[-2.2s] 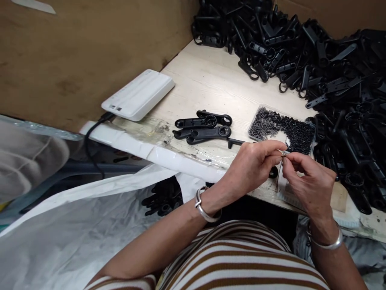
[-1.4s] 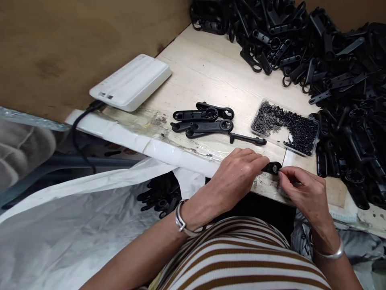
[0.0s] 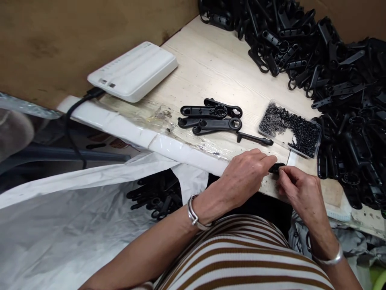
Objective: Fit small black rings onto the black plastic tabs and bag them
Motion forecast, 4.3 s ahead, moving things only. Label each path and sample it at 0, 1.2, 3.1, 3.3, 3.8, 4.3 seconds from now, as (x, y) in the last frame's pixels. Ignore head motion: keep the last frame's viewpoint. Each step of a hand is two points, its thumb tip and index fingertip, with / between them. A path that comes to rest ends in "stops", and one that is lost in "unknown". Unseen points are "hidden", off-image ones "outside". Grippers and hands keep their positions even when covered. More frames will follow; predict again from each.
black plastic tab: (271, 168) (286, 164) hidden hidden hidden hidden
black plastic tab: (255, 139) (255, 139) (255, 139) (256, 139) (282, 157) (282, 160)
left hand: (258, 168)/(269, 168) (281, 168)/(288, 166) (252, 134)/(253, 141) (250, 134)/(254, 141) (270, 160)/(281, 164) (280, 169)/(283, 172)
right hand: (280, 171)/(276, 175) (288, 169)/(290, 155) outside unknown

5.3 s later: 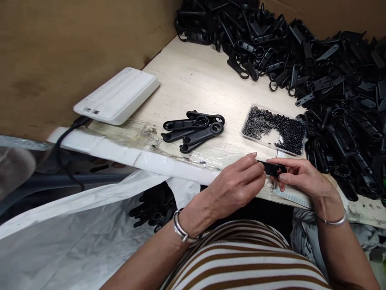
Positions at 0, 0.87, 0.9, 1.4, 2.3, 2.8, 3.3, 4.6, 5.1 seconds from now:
black plastic tab: (270, 168) (255, 165) (258, 165) (258, 165) (258, 165) hidden hidden (264, 167) (264, 168)
left hand: (263, 178)/(266, 180) (241, 152)/(244, 161) (241, 149)/(242, 159) (261, 129)/(262, 139) (281, 161)/(276, 155) (279, 168)/(276, 161) (279, 169)/(276, 165) (248, 167)/(258, 170) (248, 172)/(258, 172)
right hand: (277, 177)/(266, 161) (279, 142)/(279, 148) (278, 142)/(278, 148) (288, 140)/(287, 144) (284, 159)/(283, 157) (278, 162)/(275, 165) (277, 164)/(275, 165) (280, 170)/(277, 173) (273, 174)/(269, 179)

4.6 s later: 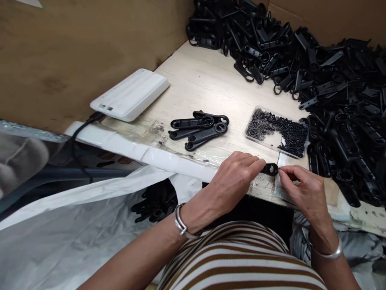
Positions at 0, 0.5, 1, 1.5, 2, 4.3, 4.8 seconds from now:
black plastic tab: (208, 133) (208, 133) (208, 133) (208, 133) (208, 133) (231, 146) (256, 167)
black plastic tab: (192, 122) (192, 122) (192, 122) (192, 122) (192, 122) (192, 122) (200, 121)
black plastic tab: (199, 143) (199, 143) (199, 143) (199, 143) (199, 143) (199, 143) (204, 135)
left hand: (250, 168)/(260, 171) (250, 173)/(259, 173) (252, 172)/(261, 171) (252, 170)/(261, 174) (257, 169)/(263, 171) (214, 144)/(218, 151) (211, 144)/(209, 111)
right hand: (282, 172)/(279, 174) (274, 175)/(271, 181) (272, 173)/(270, 178) (272, 173)/(271, 182) (280, 170)/(285, 165) (298, 163)/(294, 146) (269, 166)/(262, 162)

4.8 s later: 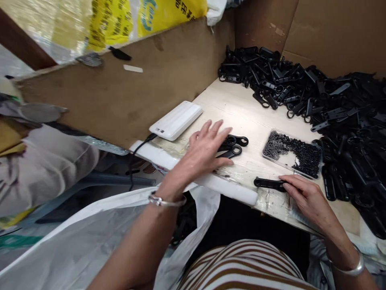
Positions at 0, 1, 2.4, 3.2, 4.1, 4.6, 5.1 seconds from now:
black plastic tab: (271, 184) (274, 180) (283, 184) stops
black plastic tab: (236, 140) (250, 145) stops
black plastic tab: (226, 142) (233, 144) stops
left hand: (232, 161)/(233, 134) (263, 178)/(260, 183) (282, 173)/(282, 171) (288, 182)/(288, 179) (285, 181)/(286, 182) (287, 178)/(293, 178) (277, 181)/(279, 187)
right hand: (285, 184)/(277, 180) (291, 154)/(288, 157) (295, 163)/(293, 166) (293, 180)/(290, 184) (291, 182)/(286, 182) (294, 177)/(289, 180) (294, 189)/(293, 190)

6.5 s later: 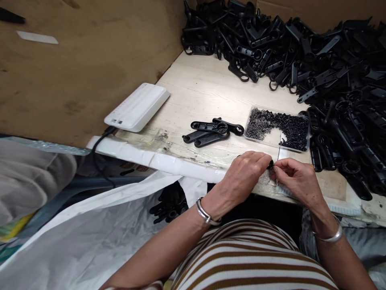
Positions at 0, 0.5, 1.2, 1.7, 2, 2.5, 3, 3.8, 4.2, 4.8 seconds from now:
black plastic tab: (265, 164) (260, 163) (259, 164) (258, 164) (257, 164) (258, 164) (260, 164) (257, 163) (259, 162) (261, 158)
left hand: (257, 162)/(266, 167) (253, 164)/(259, 162) (249, 168)/(257, 166) (249, 168)/(258, 166) (250, 167)/(258, 166) (249, 167)/(259, 166) (249, 168)/(259, 168) (253, 173)/(258, 174) (250, 175)/(260, 171) (249, 163)/(264, 168)
right hand: (274, 169)/(273, 171) (276, 169)/(275, 170) (273, 167)/(269, 171) (266, 167)/(266, 176) (268, 167)/(266, 175) (268, 166)/(266, 172) (269, 167)/(268, 174) (267, 167)/(267, 179) (265, 166)/(267, 178) (274, 163)/(274, 152)

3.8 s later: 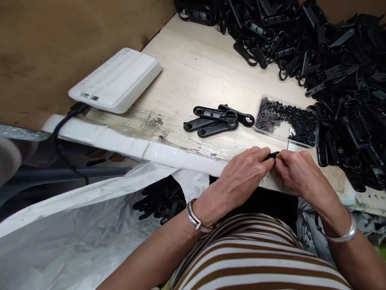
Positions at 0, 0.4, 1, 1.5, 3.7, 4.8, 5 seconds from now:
black plastic tab: (270, 156) (272, 156) (278, 152) (282, 155) hidden hidden hidden
black plastic tab: (237, 114) (237, 114) (237, 114) (237, 114) (237, 114) (273, 159) (273, 159)
black plastic tab: (217, 127) (217, 127) (217, 127) (217, 127) (226, 123) (219, 126) (219, 126)
left hand: (264, 166)/(268, 167) (261, 169)/(270, 165) (266, 157)/(279, 162) (268, 164)/(283, 166) (223, 122)/(227, 119) (262, 158)/(269, 166) (261, 157)/(270, 164)
right hand: (278, 161)/(278, 173) (276, 160)/(278, 172) (292, 157)/(286, 146) (293, 160)/(285, 150) (371, 116)/(365, 104) (282, 128)/(277, 134) (280, 127)/(277, 134)

